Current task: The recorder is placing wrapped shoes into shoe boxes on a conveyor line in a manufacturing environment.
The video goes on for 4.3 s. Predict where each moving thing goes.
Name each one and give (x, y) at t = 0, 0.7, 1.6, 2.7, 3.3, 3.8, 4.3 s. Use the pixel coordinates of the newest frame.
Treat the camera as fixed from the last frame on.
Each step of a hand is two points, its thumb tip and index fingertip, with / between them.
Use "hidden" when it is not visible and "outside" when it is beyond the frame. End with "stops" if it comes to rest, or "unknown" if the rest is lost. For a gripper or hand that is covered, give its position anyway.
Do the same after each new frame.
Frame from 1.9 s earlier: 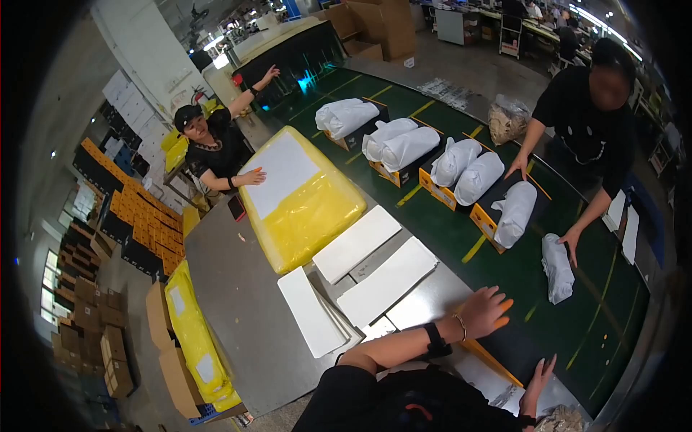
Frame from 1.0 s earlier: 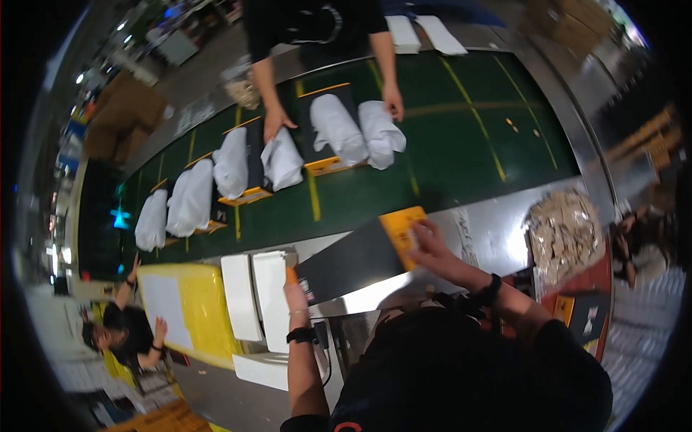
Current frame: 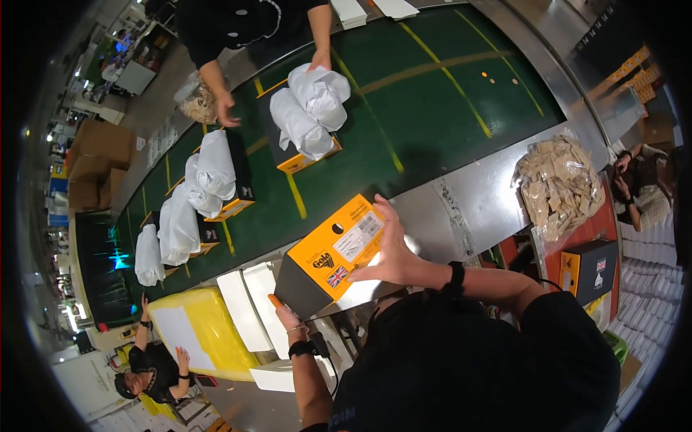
black and orange shoe box: (328, 259) (306, 348) (442, 272) (432, 244) (448, 271) (448, 281) (459, 292)
left hand: (270, 295)/(290, 294) (278, 393)/(287, 381) (383, 241)/(381, 245) (366, 204)/(366, 202) (451, 280)/(442, 228) (465, 299)/(453, 250) (464, 300)/(459, 252)
right hand: (353, 277)/(377, 204) (306, 340)/(305, 316) (506, 259)/(495, 263) (505, 238)/(476, 242) (522, 280)/(499, 279) (521, 285)/(499, 287) (529, 302)/(505, 300)

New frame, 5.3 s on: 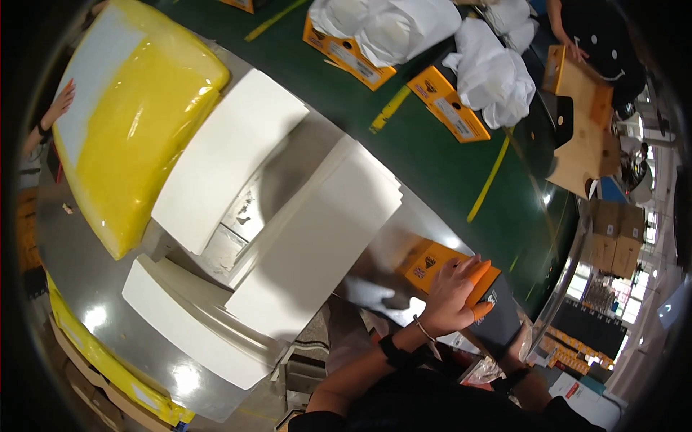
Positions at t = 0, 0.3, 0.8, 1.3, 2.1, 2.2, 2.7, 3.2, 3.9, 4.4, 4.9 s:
black and orange shoe box: (470, 297) (474, 325) (471, 337) (469, 335) (457, 330) (452, 324) (417, 292) (386, 271) (451, 307) (513, 384) (513, 384)
black and orange shoe box: (460, 97) (460, 97) (460, 97) (460, 97) (460, 97) (460, 97) (460, 97) (460, 97) (460, 97) (460, 97) (493, 201)
shoe wrapped in white paper: (481, 65) (481, 65) (481, 65) (481, 65) (481, 65) (481, 65) (481, 65) (481, 65) (481, 65) (481, 65) (519, 192)
shoe wrapped in white paper: (508, 86) (508, 86) (508, 86) (508, 86) (508, 86) (508, 86) (508, 86) (508, 86) (508, 86) (508, 86) (536, 217)
left hand: (487, 305)/(486, 261) (494, 327)/(494, 291) (496, 343)/(498, 310) (492, 341)/(495, 309) (490, 336)/(493, 306) (485, 333)/(490, 303) (472, 312)/(473, 286) (449, 302)/(450, 295) (485, 310)/(473, 298) (485, 230)/(473, 230) (493, 208)/(484, 219)
right hand: (525, 320)/(498, 313) (522, 347)/(501, 343) (517, 362)/(500, 361) (511, 364)/(495, 364) (509, 363)/(482, 359) (506, 361)/(480, 355) (496, 358)/(476, 350) (496, 350)/(479, 343) (538, 385)/(529, 379) (528, 366)/(527, 360) (532, 340)/(528, 335)

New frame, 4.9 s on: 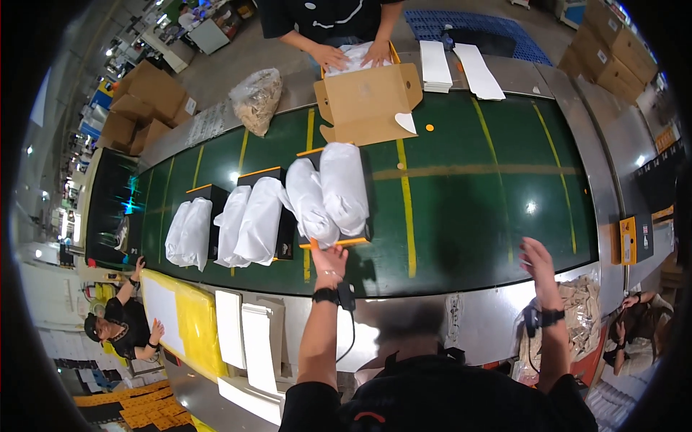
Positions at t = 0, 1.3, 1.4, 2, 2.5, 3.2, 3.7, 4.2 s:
black and orange shoe box: (333, 211) (362, 310) (360, 308) (361, 318) (400, 333) (393, 200) (399, 272) (351, 305)
shoe wrapped in white paper: (309, 202) (510, 359) (513, 364) (536, 412) (536, 412) (536, 412) (536, 412) (482, 314)
shoe wrapped in white paper: (344, 188) (523, 327) (524, 327) (518, 332) stops
left hand: (311, 236)/(329, 238) (383, 306)/(382, 293) (356, 301)/(354, 290) (331, 325)/(310, 312) (388, 318)/(386, 295) (324, 237)/(315, 223) (342, 298)/(340, 282) (348, 344)/(357, 339)
right hand: (528, 246)/(525, 240) (507, 320)/(523, 300) (502, 316)/(520, 294) (405, 350)/(404, 316) (454, 368)/(452, 305) (543, 316)/(549, 291) (546, 320)/(563, 261) (475, 337)/(499, 310)

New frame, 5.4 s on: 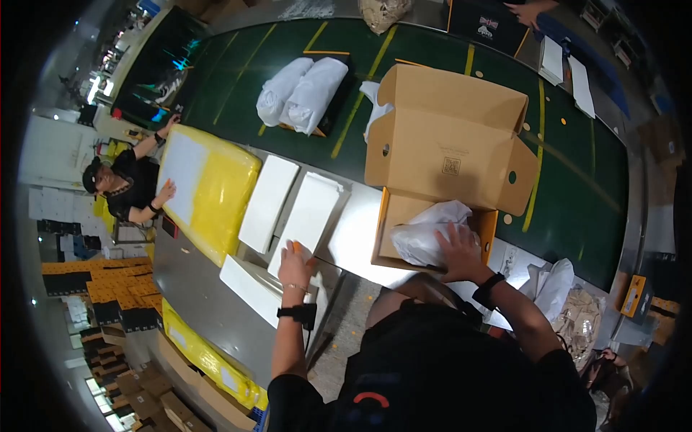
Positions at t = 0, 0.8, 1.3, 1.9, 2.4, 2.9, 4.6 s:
black and orange shoe box: (435, 229) (435, 229) (435, 229) (435, 229) (435, 229) (426, 239) (456, 249)
shoe wrapped in white paper: (430, 234) (438, 252) (438, 252) (447, 252) (446, 271) (446, 271) hidden
shoe wrapped in white paper: (551, 292) (552, 288) (541, 284) (426, 227) (436, 233) (434, 221) hidden
white paper sheet: (306, 221) (437, 247) (439, 248) hidden hidden hidden hidden
left hand: (314, 258)/(301, 254) (418, 260)/(415, 254) (423, 260)/(417, 251) (410, 268)/(426, 210) (419, 249)/(446, 225) (390, 233)/(386, 229) (391, 248)/(398, 241)
right hand: (446, 279)/(439, 235) (535, 303)/(557, 286) (548, 291)/(558, 280) (427, 267)/(430, 241) (487, 284)/(492, 276) (544, 339)/(552, 337) (498, 281)/(520, 264)

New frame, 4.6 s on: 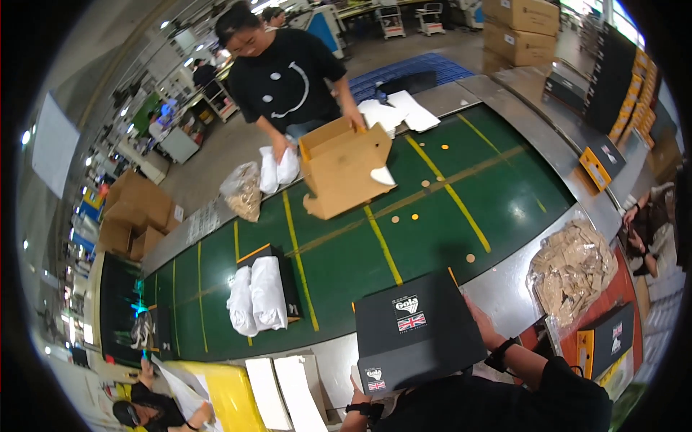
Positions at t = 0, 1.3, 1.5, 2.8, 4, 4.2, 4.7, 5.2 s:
black and orange shoe box: (418, 330) (414, 328) (408, 320) (414, 321) (415, 327) (416, 327) (456, 244) (534, 117)
black and orange shoe box: (270, 289) (270, 289) (270, 289) (270, 289) (270, 289) (270, 289) (270, 289) (290, 290)
pair of shoes wrapped in white paper: (257, 296) (257, 296) (257, 296) (257, 296) (257, 296) (257, 296) (257, 296) (284, 294)
left hand: (370, 370)/(374, 360) (342, 362)/(344, 346) (364, 351)/(354, 344) (364, 352)/(356, 356) (345, 312)/(342, 301) (379, 337)/(369, 317) (322, 353)/(321, 347) (274, 334)/(287, 321)
right hand: (465, 322)/(469, 295) (466, 295)/(459, 291) (463, 296)/(458, 283) (469, 304)/(457, 278) (444, 301)/(437, 281) (439, 334)/(433, 306) (505, 236)/(489, 213) (519, 247)/(513, 232)

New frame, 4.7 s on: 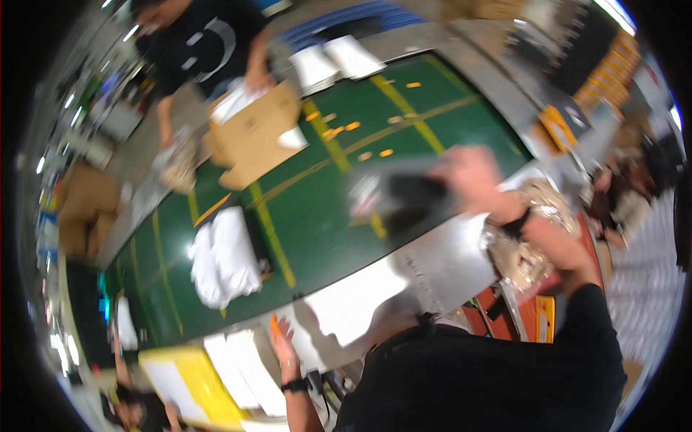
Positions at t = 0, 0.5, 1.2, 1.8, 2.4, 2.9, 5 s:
black and orange shoe box: (405, 197) (499, 68) stops
black and orange shoe box: (236, 248) (230, 255) (301, 289) (307, 301) (330, 287) (339, 288) (295, 273)
pair of shoes wrapped in white paper: (224, 257) (227, 261) (326, 313) (435, 246) (435, 261) stops
left hand: (274, 322)/(274, 314) (228, 305)/(239, 288) (296, 304)/(309, 287) (401, 299)/(404, 289) (332, 304)/(331, 298) (337, 303)/(329, 296) (307, 300)/(305, 292)
right hand: (459, 197)/(440, 172) (476, 206)/(469, 188) (319, 319)/(321, 278) (438, 258)/(450, 234) (374, 302)/(365, 266) (383, 304)/(373, 273) (449, 173)/(438, 148)

